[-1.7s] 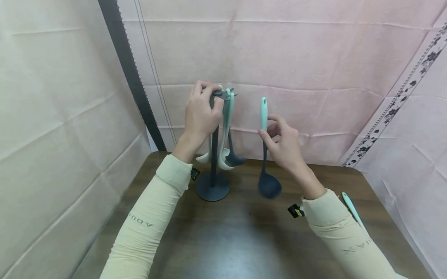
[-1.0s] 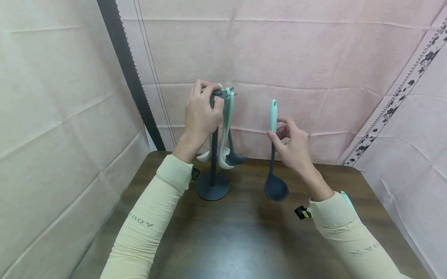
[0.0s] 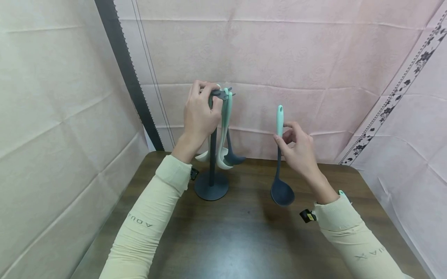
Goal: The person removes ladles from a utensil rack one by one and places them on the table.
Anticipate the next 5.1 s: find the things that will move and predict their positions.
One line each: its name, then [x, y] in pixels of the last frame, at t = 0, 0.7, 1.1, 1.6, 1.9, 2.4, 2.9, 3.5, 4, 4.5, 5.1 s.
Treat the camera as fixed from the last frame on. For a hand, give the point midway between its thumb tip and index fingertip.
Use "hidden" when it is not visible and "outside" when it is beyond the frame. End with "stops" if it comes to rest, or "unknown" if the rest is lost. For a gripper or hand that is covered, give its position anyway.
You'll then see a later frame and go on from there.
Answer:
dark gray ladle with mint handle: [279, 157] [284, 160] [286, 160] [287, 163] [289, 164] [293, 168] [298, 173] [303, 179] [309, 184] [315, 187] [324, 197]
right hand: [276, 131] [280, 133] [282, 134] [283, 135] [285, 136] [288, 140] [293, 145] [298, 151] [303, 154] [310, 157] [317, 166]

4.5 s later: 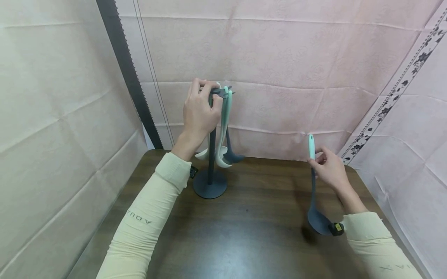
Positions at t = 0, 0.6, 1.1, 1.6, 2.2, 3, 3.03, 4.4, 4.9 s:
dark gray ladle with mint handle: [314, 186] [322, 195] [327, 204] [330, 211] [334, 218] [338, 226] [338, 226] [339, 233] [339, 234]
right hand: [309, 156] [315, 165] [319, 172] [321, 179] [322, 188] [325, 195] [325, 195] [326, 205] [326, 206]

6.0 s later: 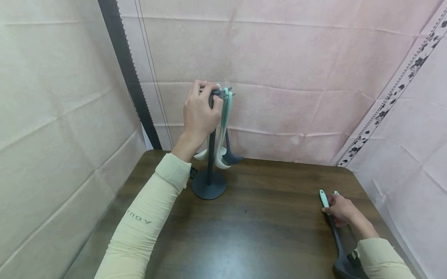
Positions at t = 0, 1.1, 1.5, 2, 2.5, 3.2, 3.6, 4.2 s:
right hand: [325, 207] [324, 207] [325, 208] [324, 205] [321, 196] [314, 188] [313, 184] [301, 175]

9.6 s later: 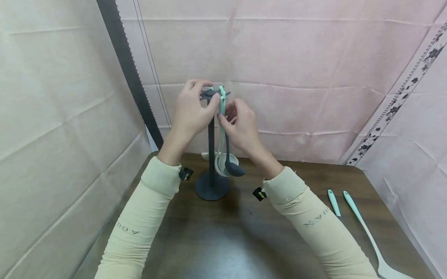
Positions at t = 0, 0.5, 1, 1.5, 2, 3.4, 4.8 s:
white ladle with mint handle: [223, 136] [224, 137] [225, 139] [225, 141] [227, 141] [234, 144] [243, 158]
right hand: [221, 112] [222, 112] [224, 112] [226, 114] [227, 116] [230, 112] [234, 130]

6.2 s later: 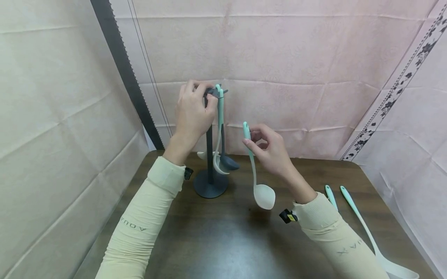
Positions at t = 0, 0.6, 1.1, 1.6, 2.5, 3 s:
white ladle with mint handle: [254, 166] [258, 168] [264, 171] [271, 175] [281, 181] [290, 185]
right hand: [243, 137] [249, 139] [257, 139] [265, 142] [277, 145] [288, 147]

